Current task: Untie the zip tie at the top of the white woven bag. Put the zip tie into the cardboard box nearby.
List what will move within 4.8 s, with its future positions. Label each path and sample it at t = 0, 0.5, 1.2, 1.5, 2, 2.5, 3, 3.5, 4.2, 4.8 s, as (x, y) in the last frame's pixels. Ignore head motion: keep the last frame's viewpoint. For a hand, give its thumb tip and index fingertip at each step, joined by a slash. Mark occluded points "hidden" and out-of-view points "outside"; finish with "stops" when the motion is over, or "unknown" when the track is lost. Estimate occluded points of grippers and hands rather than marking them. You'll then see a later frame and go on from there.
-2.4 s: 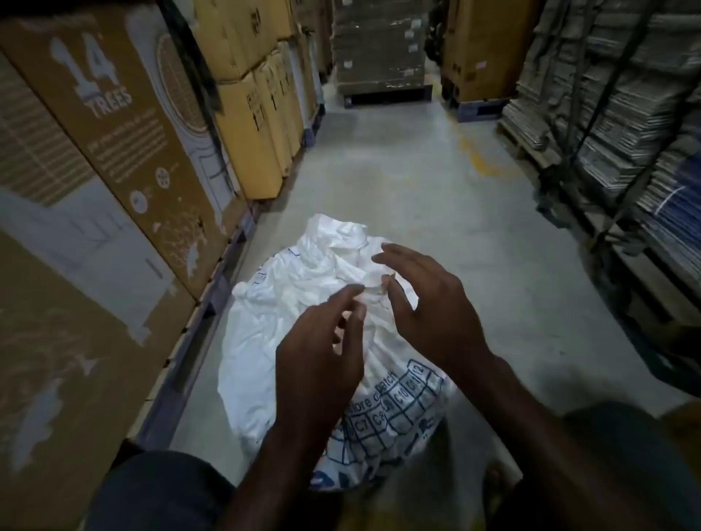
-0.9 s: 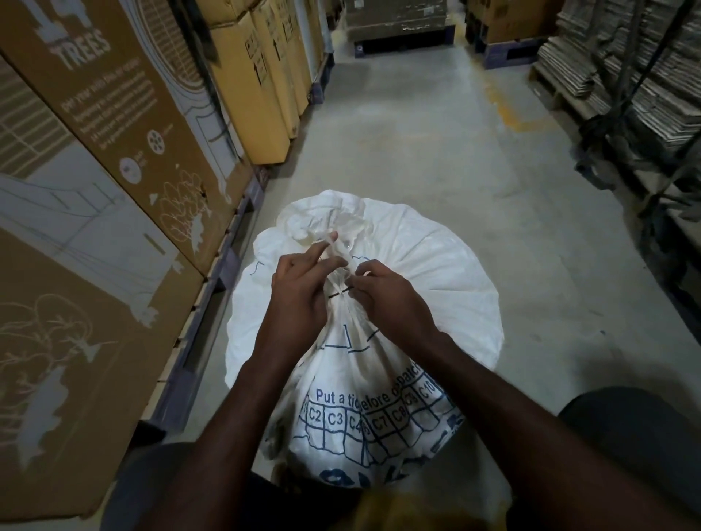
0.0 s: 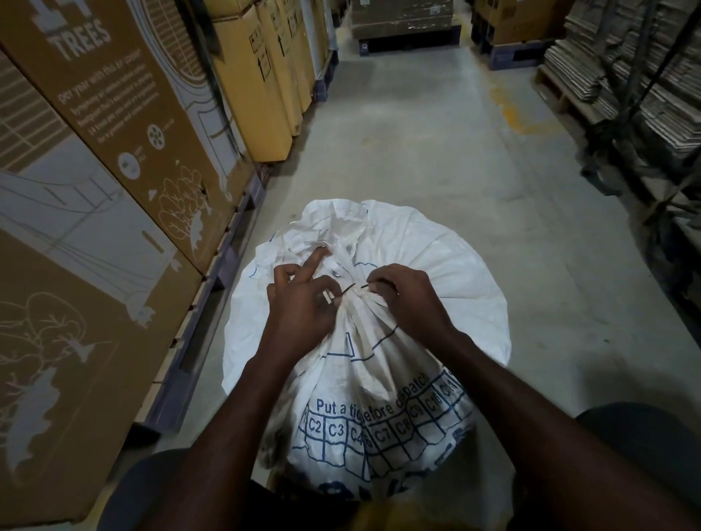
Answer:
white woven bag: (364, 342) (364, 340) (382, 379) (382, 379) (382, 379) (382, 379) (382, 379) (382, 379) (382, 379) (339, 361)
black zip tie: (353, 288) (383, 238) (471, 338) (596, 384) outside outside outside hidden hidden hidden
left hand: (338, 303)/(339, 298) (355, 276)/(351, 260) (458, 275)/(462, 265) (556, 300)/(545, 267) outside outside outside outside (349, 305)/(359, 283) (320, 315)/(282, 235)
right hand: (381, 284)/(372, 287) (416, 240)/(407, 236) (503, 297)/(517, 253) (572, 345)/(575, 322) outside outside outside outside (437, 324)/(427, 295) (361, 273)/(317, 229)

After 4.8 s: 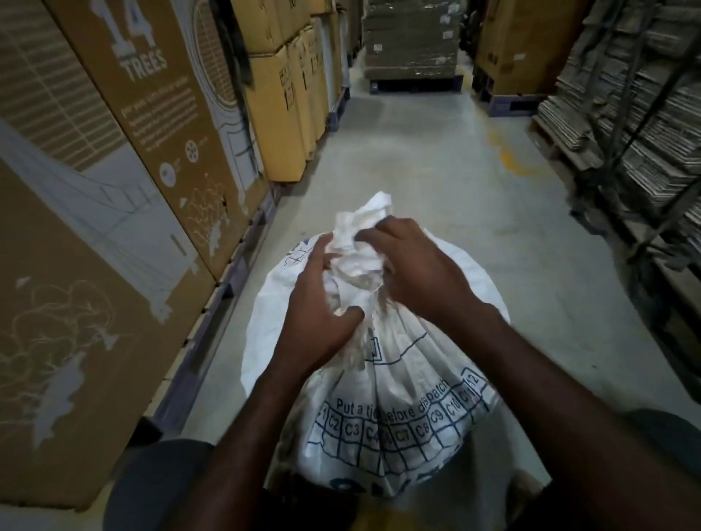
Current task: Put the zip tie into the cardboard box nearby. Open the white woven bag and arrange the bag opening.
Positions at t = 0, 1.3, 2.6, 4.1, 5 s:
white woven bag: (370, 345) (386, 348) (394, 336) (397, 326) (418, 333)
left hand: (357, 305)/(331, 236) (379, 305)/(339, 264) (382, 303)/(388, 294) (337, 333)/(319, 276) (377, 345)/(341, 266)
right hand: (393, 273)/(358, 234) (411, 361)/(406, 331) (384, 321)/(386, 283) (444, 260)/(419, 230) (462, 373)/(499, 301)

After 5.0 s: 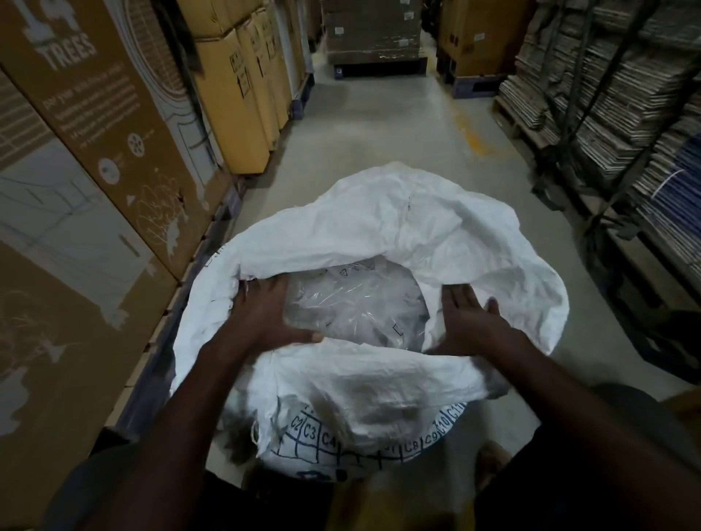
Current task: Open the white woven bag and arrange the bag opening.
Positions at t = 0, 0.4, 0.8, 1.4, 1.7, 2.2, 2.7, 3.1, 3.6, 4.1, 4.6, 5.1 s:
white woven bag: (370, 317) (358, 320) (344, 321) (345, 322) (355, 326) (350, 336) (348, 352) (351, 343) (355, 346) (360, 346) (356, 344) (359, 337)
left hand: (327, 333)/(289, 256) (365, 345)/(363, 281) (386, 416)/(360, 318) (299, 330)/(294, 276) (290, 343)/(275, 281) (322, 350)/(329, 334) (354, 412)/(346, 347) (315, 366)/(337, 332) (339, 376)/(347, 317) (339, 371)/(336, 361) (349, 384)/(350, 333) (327, 387)/(322, 377)
right hand: (414, 354)/(450, 280) (375, 285)/(345, 250) (380, 245)/(362, 224) (376, 342)/(367, 280) (424, 358)/(421, 292) (364, 452)/(358, 398) (394, 358)/(392, 348) (381, 374)/(371, 325) (377, 392)/(364, 324) (403, 355)/(396, 360) (378, 401)/(358, 340) (393, 365)/(380, 364)

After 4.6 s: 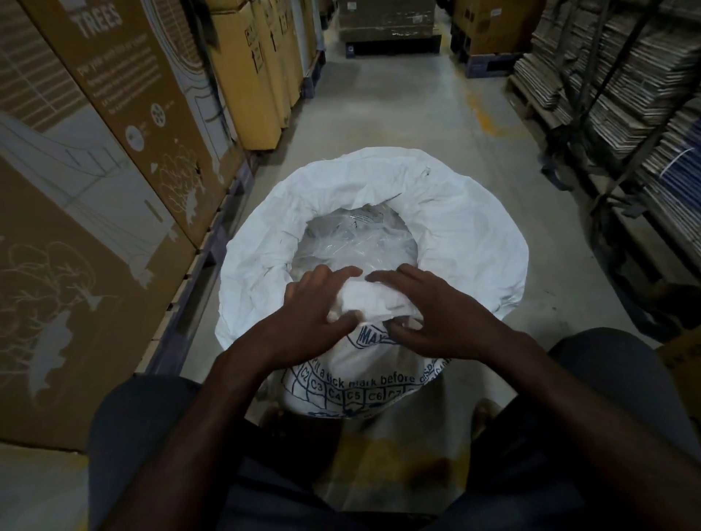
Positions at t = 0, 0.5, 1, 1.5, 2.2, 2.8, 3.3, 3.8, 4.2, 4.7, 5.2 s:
white woven bag: (368, 279) (370, 274) (370, 281) (364, 275) (354, 269) (356, 276) (358, 272) (353, 276) (353, 271) (353, 276) (360, 269)
left hand: (361, 309)/(363, 271) (341, 317)/(338, 303) (342, 310)/(355, 278) (349, 299)/(354, 278) (349, 322)/(356, 314) (343, 312)/(356, 289) (408, 303)/(402, 224) (426, 283)/(424, 234) (481, 301)/(458, 258) (481, 330)/(465, 311) (452, 267)/(483, 232)
right hand: (386, 326)/(369, 274) (400, 299)/(388, 295) (414, 285)/(402, 262) (390, 312)/(374, 261) (386, 297)/(372, 291) (429, 246)/(426, 233) (431, 250)/(413, 222) (459, 265)/(453, 218) (474, 238)/(475, 200) (474, 246)/(483, 252) (503, 236)/(514, 217)

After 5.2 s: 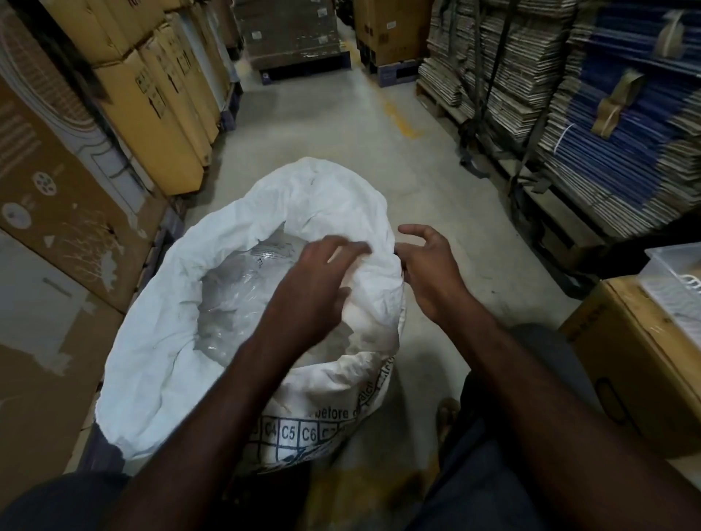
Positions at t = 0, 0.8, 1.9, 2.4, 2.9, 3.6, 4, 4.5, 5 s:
left hand: (349, 295)/(367, 256) (360, 285)/(383, 248) (355, 261)/(370, 259) (364, 265)/(378, 262) (341, 252)/(350, 224) (311, 254)/(333, 228) (307, 266)/(319, 238) (293, 182)/(296, 179) (309, 198)/(286, 225)
right hand: (390, 254)/(399, 232) (399, 294)/(387, 276) (370, 287)/(385, 263) (369, 302)/(385, 273) (400, 274)/(391, 273) (350, 244)/(339, 238) (341, 277)/(345, 261) (334, 242)/(333, 197) (349, 219)/(331, 195)

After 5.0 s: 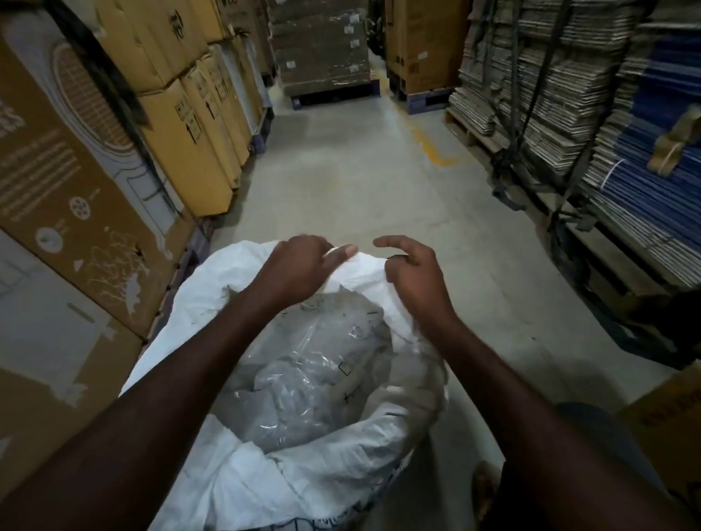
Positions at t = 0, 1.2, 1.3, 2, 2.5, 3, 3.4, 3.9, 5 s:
white woven bag: (290, 383) (243, 412) (247, 408) (345, 303) (271, 337) (261, 334) (263, 336) (257, 339) (247, 344)
left hand: (349, 247)/(322, 275) (323, 391)/(333, 356) (322, 372)/(331, 339) (305, 289)/(316, 260) (228, 345)/(233, 297) (209, 322)/(212, 291) (267, 354)/(252, 299) (223, 361)/(217, 352) (275, 354)/(280, 328)
right hand: (394, 274)/(375, 246) (411, 334)/(411, 335) (417, 329)/(420, 329) (435, 324)/(426, 313) (290, 340)/(270, 306) (268, 347)/(257, 303) (300, 319)/(275, 310) (302, 382)/(285, 345) (307, 344)/(291, 313)

